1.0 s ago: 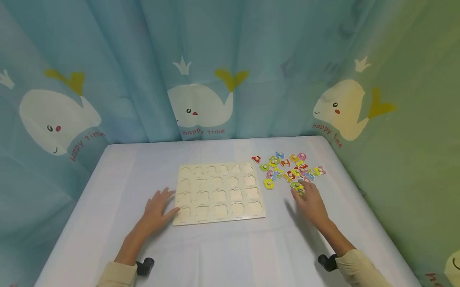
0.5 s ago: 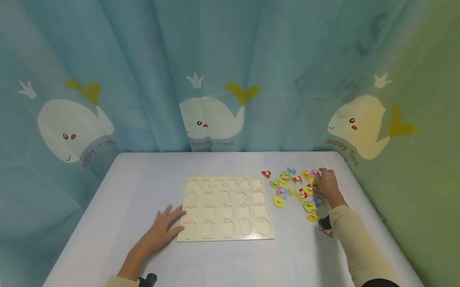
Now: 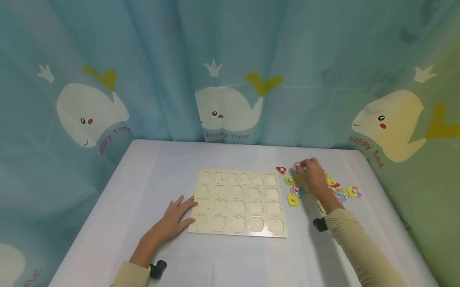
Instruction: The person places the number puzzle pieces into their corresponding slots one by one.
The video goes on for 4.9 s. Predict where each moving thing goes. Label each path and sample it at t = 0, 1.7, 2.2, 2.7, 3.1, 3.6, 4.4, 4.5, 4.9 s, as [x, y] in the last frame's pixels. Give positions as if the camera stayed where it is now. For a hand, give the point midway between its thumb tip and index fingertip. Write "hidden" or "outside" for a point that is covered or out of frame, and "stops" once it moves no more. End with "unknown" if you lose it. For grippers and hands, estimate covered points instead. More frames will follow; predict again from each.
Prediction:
pink number 0 piece: [298, 167] [205, 176] stops
blue number 2 piece: [308, 168] [308, 168] [308, 168] [308, 168] [308, 168] [308, 168] [301, 166] [300, 164] [285, 164]

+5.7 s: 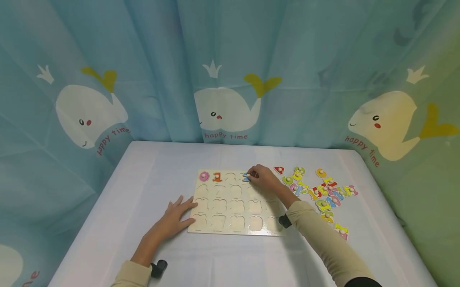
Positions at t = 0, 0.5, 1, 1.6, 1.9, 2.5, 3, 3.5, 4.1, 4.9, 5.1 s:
blue number 2 piece: [247, 177] [230, 177] stops
green number 3 piece: [300, 171] [300, 171] [300, 171] [300, 171] [300, 171] [299, 170] [292, 169] [265, 177] [244, 178] stops
right hand: [248, 176] [230, 178] [254, 175] [323, 176] [322, 181] [300, 169] [294, 167] [266, 176] [243, 178] [270, 164] [284, 165]

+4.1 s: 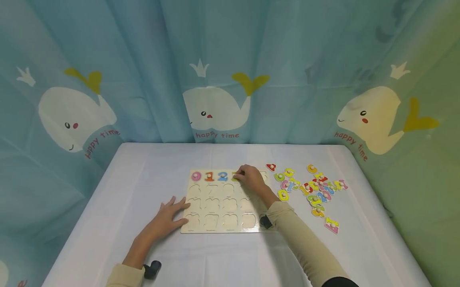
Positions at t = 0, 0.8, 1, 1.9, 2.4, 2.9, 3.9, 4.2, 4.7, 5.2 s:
red number 4 piece: [271, 167] [271, 167] [271, 167] [271, 167] [271, 167] [255, 174] [249, 176] stops
yellow number 5 piece: [289, 172] [289, 172] [289, 172] [289, 172] [289, 172] [289, 172] [289, 172] [289, 172] [269, 177] [261, 176]
right hand: [235, 177] [262, 162] [275, 162] [288, 168] [271, 167] [254, 178] [282, 167] [289, 171] [272, 176] [261, 177]

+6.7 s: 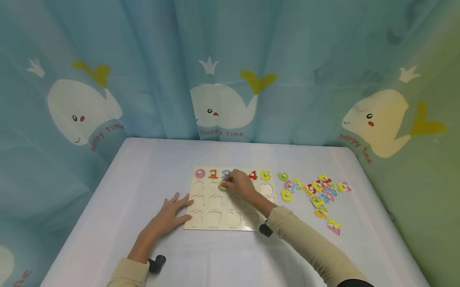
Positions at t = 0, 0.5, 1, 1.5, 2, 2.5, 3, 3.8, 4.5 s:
orange number 6 piece: [223, 186] [197, 185] stops
right hand: [224, 184] [195, 188] [197, 188] [197, 187] [199, 185] [249, 170] [295, 169] [334, 178] [343, 186]

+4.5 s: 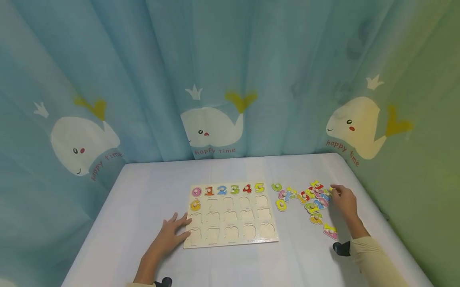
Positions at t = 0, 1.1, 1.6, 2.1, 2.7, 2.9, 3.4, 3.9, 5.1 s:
pink number 7 piece: hidden hidden hidden [330, 192] [311, 186] [270, 190] [212, 201] stops
yellow number 8 piece: [281, 205] [281, 205] [281, 205] [281, 205] [281, 205] [281, 205] [281, 205] [281, 205] [260, 203]
right hand: [334, 190] [336, 189] [335, 192] [331, 191] [311, 189] [273, 191] [217, 202] [214, 204] [260, 203]

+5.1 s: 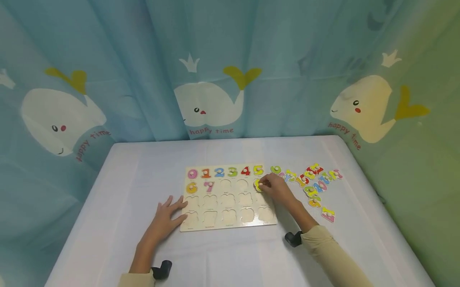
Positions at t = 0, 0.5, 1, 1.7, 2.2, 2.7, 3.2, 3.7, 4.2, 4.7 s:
yellow number 8 piece: [259, 186] [225, 186] stops
green number 9 piece: [276, 169] [276, 169] [276, 169] [276, 169] [275, 169] [247, 182] [241, 184] stops
right hand: [259, 186] [225, 188] [228, 183] [290, 166] [276, 169] [250, 182] [241, 186] [268, 175] [314, 172] [284, 180]

